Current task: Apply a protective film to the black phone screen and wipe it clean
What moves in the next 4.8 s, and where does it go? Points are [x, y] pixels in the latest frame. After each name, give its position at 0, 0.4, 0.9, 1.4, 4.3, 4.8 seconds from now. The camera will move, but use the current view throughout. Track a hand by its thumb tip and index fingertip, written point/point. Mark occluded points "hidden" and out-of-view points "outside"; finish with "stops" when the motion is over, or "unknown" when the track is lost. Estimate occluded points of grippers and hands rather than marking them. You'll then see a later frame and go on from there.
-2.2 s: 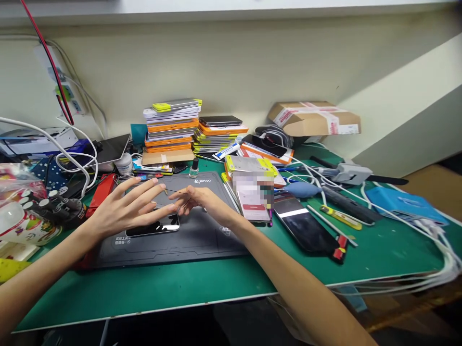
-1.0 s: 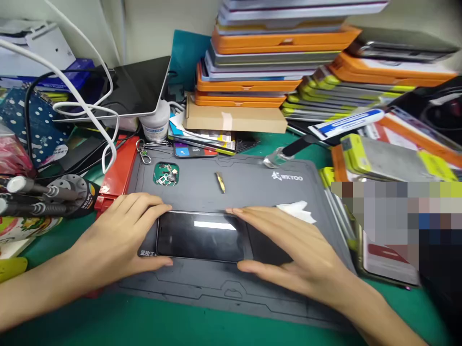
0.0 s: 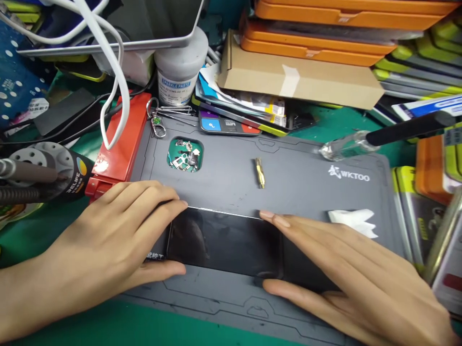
clear screen protector: [223, 241] [223, 241] [223, 240] [223, 240] [218, 233] [220, 234]
right hand: [269, 265]/[282, 221] [265, 263]/[277, 223] [266, 265]/[283, 230] [266, 265]/[281, 228] [272, 276]/[277, 218] [280, 281]/[280, 218]

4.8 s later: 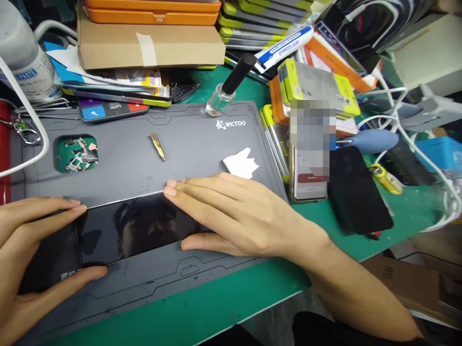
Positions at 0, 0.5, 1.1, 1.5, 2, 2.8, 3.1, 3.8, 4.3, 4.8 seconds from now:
clear screen protector: [134, 228] [144, 227] [146, 227] [143, 226] [140, 223] stops
right hand: [184, 246]/[168, 193] [183, 238]/[169, 195] [182, 237]/[164, 201] [181, 241]/[160, 201] [185, 250]/[156, 197] [201, 207]/[151, 190] [194, 210]/[150, 190] outside/[112, 247] [160, 315]/[125, 245] [187, 290]/[160, 240]

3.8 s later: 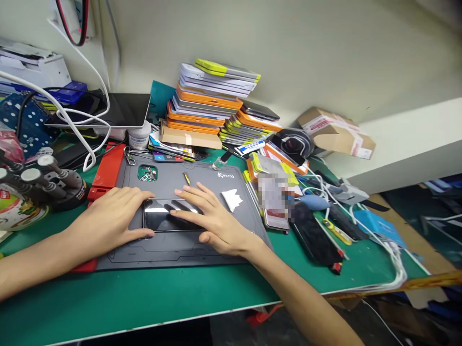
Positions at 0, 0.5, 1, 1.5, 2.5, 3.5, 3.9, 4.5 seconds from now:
left hand: [156, 233]/[153, 200] [156, 232]/[153, 200] [156, 233]/[153, 199] [154, 235]/[152, 200] [152, 235]/[145, 206] [151, 238]/[145, 210] [151, 235]/[146, 207] [154, 234]/[148, 206]
right hand: [200, 245]/[171, 213] [197, 239]/[173, 218] [211, 229]/[192, 221] [213, 220]/[198, 222] [211, 219]/[195, 209] [173, 230]/[159, 215] [209, 220]/[194, 210] [195, 216]/[179, 206]

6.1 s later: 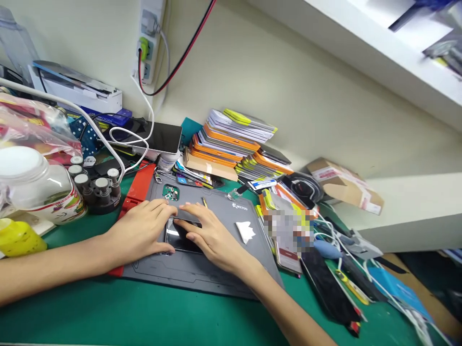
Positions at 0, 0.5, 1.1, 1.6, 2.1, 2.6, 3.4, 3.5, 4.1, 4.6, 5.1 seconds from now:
left hand: [172, 250]/[173, 216] [173, 251]/[175, 214] [175, 247]/[173, 215] [174, 248]/[179, 215] [177, 242]/[184, 212] [183, 245]/[181, 212] [177, 247]/[176, 208] [173, 248]/[176, 208] [174, 255]/[181, 205] stops
right hand: [187, 233]/[174, 220] [180, 245]/[168, 229] [177, 240]/[167, 223] [185, 258]/[172, 241] [178, 263]/[168, 242] [211, 256]/[197, 247] [233, 266]/[218, 251] [223, 270]/[210, 248] [178, 236]/[169, 218] [181, 235]/[172, 222] [176, 231]/[165, 218]

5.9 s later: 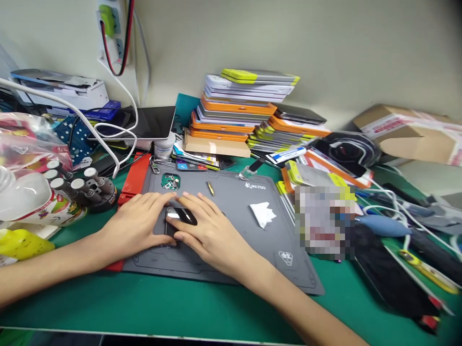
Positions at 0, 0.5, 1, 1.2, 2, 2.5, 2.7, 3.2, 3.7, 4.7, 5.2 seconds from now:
black smartphone: [189, 222] [189, 222] [189, 222] [189, 222] [189, 222] [189, 222] [189, 222] [189, 222] [196, 229] [196, 230] [193, 225]
clear screen protector: [189, 221] [189, 221] [189, 221] [189, 221] [189, 221] [189, 221] [189, 221] [189, 221] [196, 229] [195, 230] [192, 225]
left hand: [178, 242]/[175, 195] [179, 239]/[173, 203] [178, 239]/[174, 203] [180, 239]/[177, 202] [180, 240]/[179, 203] [180, 236]/[178, 202] [178, 235]/[178, 200] [180, 237]/[177, 201] [181, 243]/[176, 205] [171, 219]/[174, 204] [169, 214]/[165, 218]
right hand: [177, 232]/[168, 221] [219, 204]/[212, 209] [214, 205]/[217, 208] [216, 205]/[219, 209] [221, 205]/[223, 210] [228, 211]/[226, 210] [227, 223]/[222, 209] [227, 236]/[220, 210] [215, 242]/[214, 216] [211, 237]/[210, 220] [209, 237]/[207, 220]

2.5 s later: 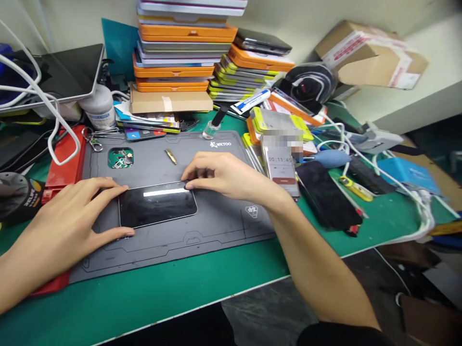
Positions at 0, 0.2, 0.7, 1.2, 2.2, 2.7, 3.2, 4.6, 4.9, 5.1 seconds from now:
black smartphone: [157, 205] [157, 205] [157, 205] [160, 210] [158, 212] [153, 208] [154, 207] [138, 169] [136, 180] [148, 206]
clear screen protector: [157, 204] [157, 204] [157, 204] [160, 210] [159, 211] [154, 206] [156, 205] [132, 165] [129, 177] [138, 198]
left hand: [131, 230]/[128, 187] [130, 227]/[128, 185] [132, 229]/[126, 186] [133, 237]/[121, 193] [113, 214]/[118, 193] [104, 211]/[110, 214] [82, 212]/[107, 207] [133, 172]/[141, 168] [131, 165]/[129, 185] [144, 183]/[136, 197]
right hand: [185, 184]/[184, 183] [185, 198]/[179, 182] [187, 212]/[178, 184] [176, 221]/[172, 193] [171, 218]/[168, 199] [167, 218]/[164, 200] [164, 219]/[157, 193] [161, 186]/[154, 195] [190, 140]/[168, 163] [190, 136]/[174, 161]

